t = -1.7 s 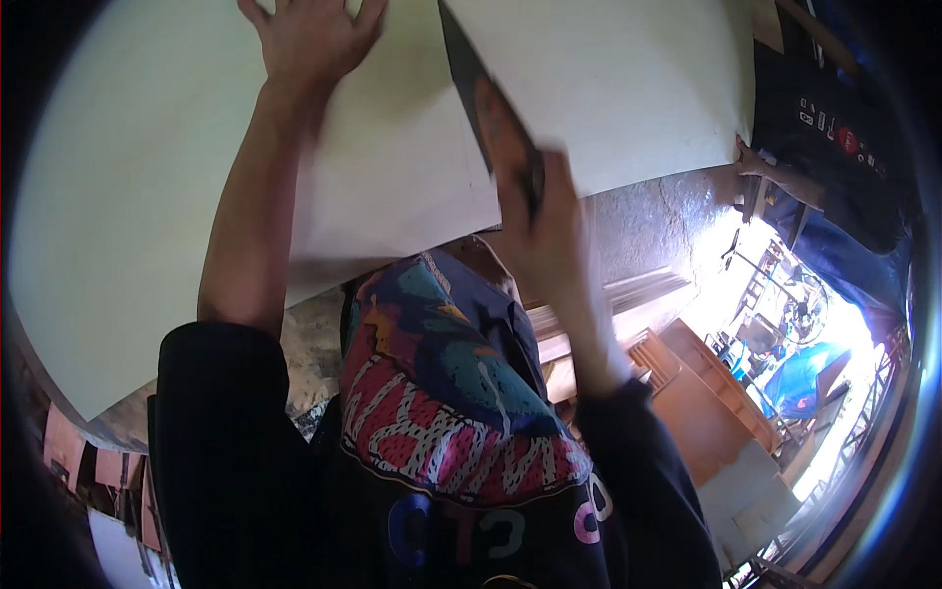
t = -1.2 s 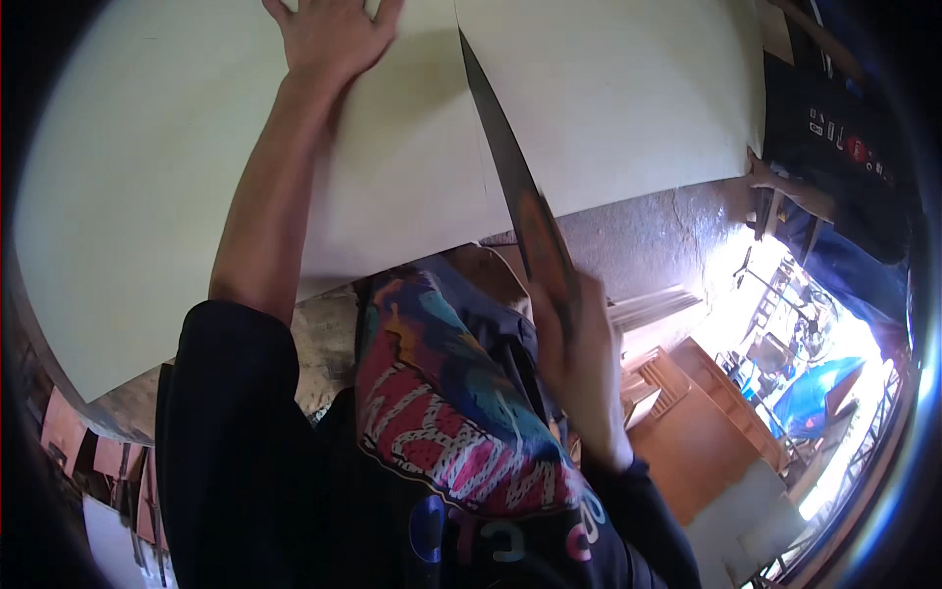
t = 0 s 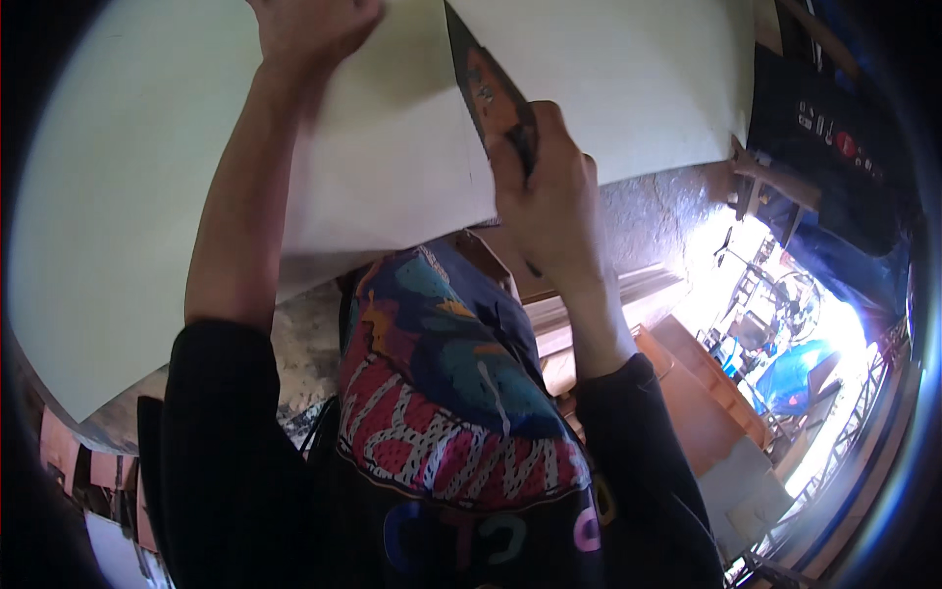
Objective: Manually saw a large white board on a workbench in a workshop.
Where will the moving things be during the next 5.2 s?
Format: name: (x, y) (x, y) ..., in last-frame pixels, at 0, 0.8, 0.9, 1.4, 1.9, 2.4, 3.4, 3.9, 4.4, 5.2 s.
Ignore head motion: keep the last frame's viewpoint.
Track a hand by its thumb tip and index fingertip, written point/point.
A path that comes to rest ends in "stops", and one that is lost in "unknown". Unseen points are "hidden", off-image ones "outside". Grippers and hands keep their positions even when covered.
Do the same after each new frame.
hand saw with orange and black handle: (493, 96) (481, 103) (492, 169) (510, 237) (519, 271) (512, 219) (485, 84) (489, 129) (508, 207) (516, 254)
right hand: (506, 157)/(523, 150) (503, 211)/(521, 181) (506, 240)/(522, 211) (522, 324)/(542, 284) (532, 366)/(554, 335) (532, 296)/(545, 265) (487, 112)/(503, 114) (498, 190)/(513, 186) (518, 283)/(535, 259) (528, 327)/(545, 292)

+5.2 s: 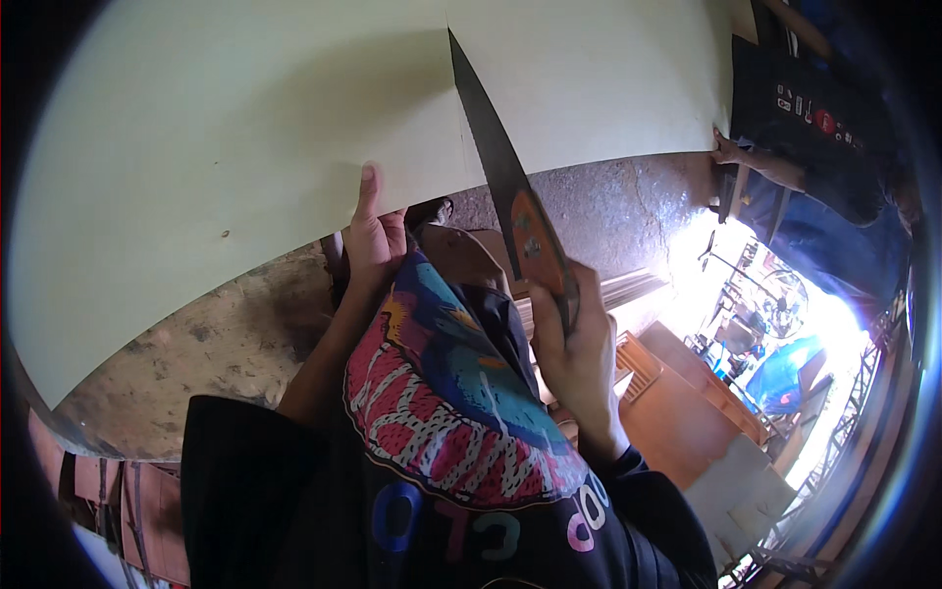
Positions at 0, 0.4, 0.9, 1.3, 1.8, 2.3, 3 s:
hand saw with orange and black handle: (518, 206) (526, 223) (522, 223) (532, 234) (487, 92) (508, 120) (531, 226)
left hand: (365, 169)/(377, 156) (367, 172)/(373, 162) (370, 164)/(375, 151) (366, 162)/(370, 146) outside outside outside
right hand: (532, 284)/(549, 250) (542, 321)/(551, 301) (534, 305)/(551, 280) (542, 314)/(554, 284) (492, 132)/(517, 124) (523, 162)/(538, 148) (544, 314)/(558, 285)

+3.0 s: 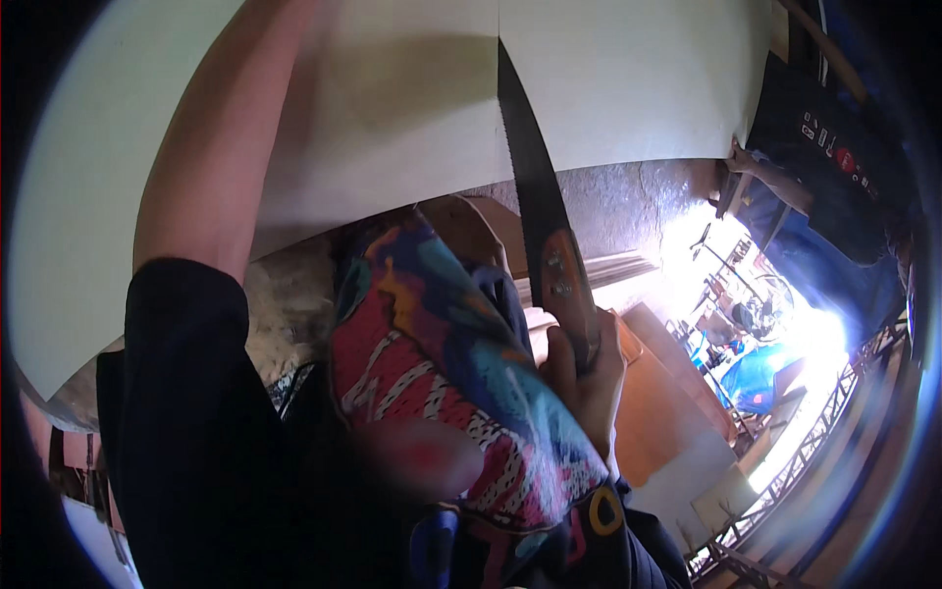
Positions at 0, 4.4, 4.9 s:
hand saw with orange and black handle: (551, 236) (514, 154) (493, 142)
right hand: (555, 327)/(570, 297) (519, 252)/(534, 229) (510, 234)/(527, 202)

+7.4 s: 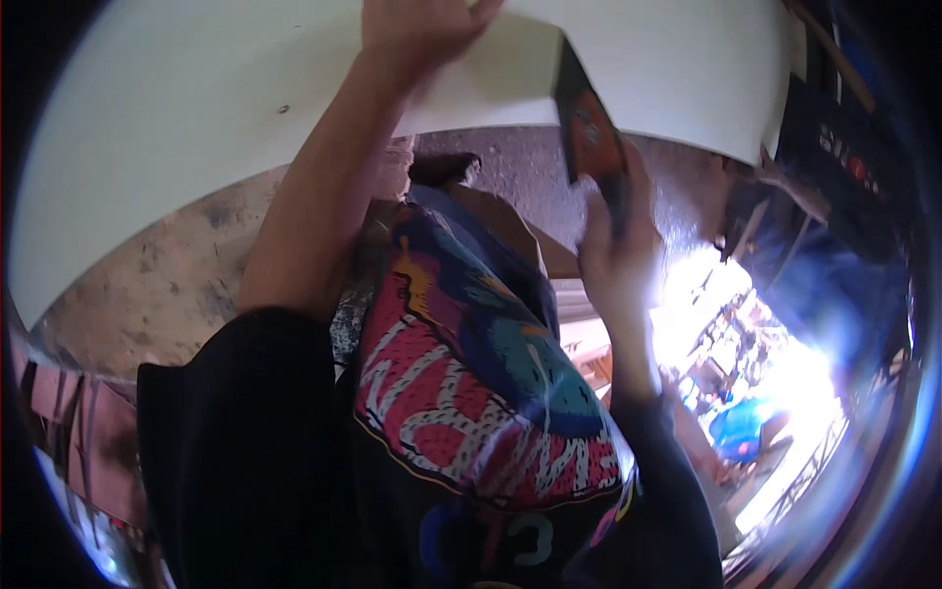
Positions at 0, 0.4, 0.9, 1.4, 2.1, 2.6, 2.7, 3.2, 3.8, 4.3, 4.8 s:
hand saw with orange and black handle: (586, 121) (590, 161) (588, 112) (591, 112) (583, 241) (592, 208) (586, 124) (590, 223) (579, 155) (597, 250) (608, 224)
right hand: (599, 218)/(630, 173) (612, 253)/(640, 196) (606, 191)/(632, 143) (604, 170)/(623, 125) (598, 318)/(634, 269) (593, 281)/(631, 228) (594, 197)/(617, 140) (602, 302)/(638, 250) (593, 223)/(618, 166) (615, 351)/(654, 299) (631, 328)/(669, 271)

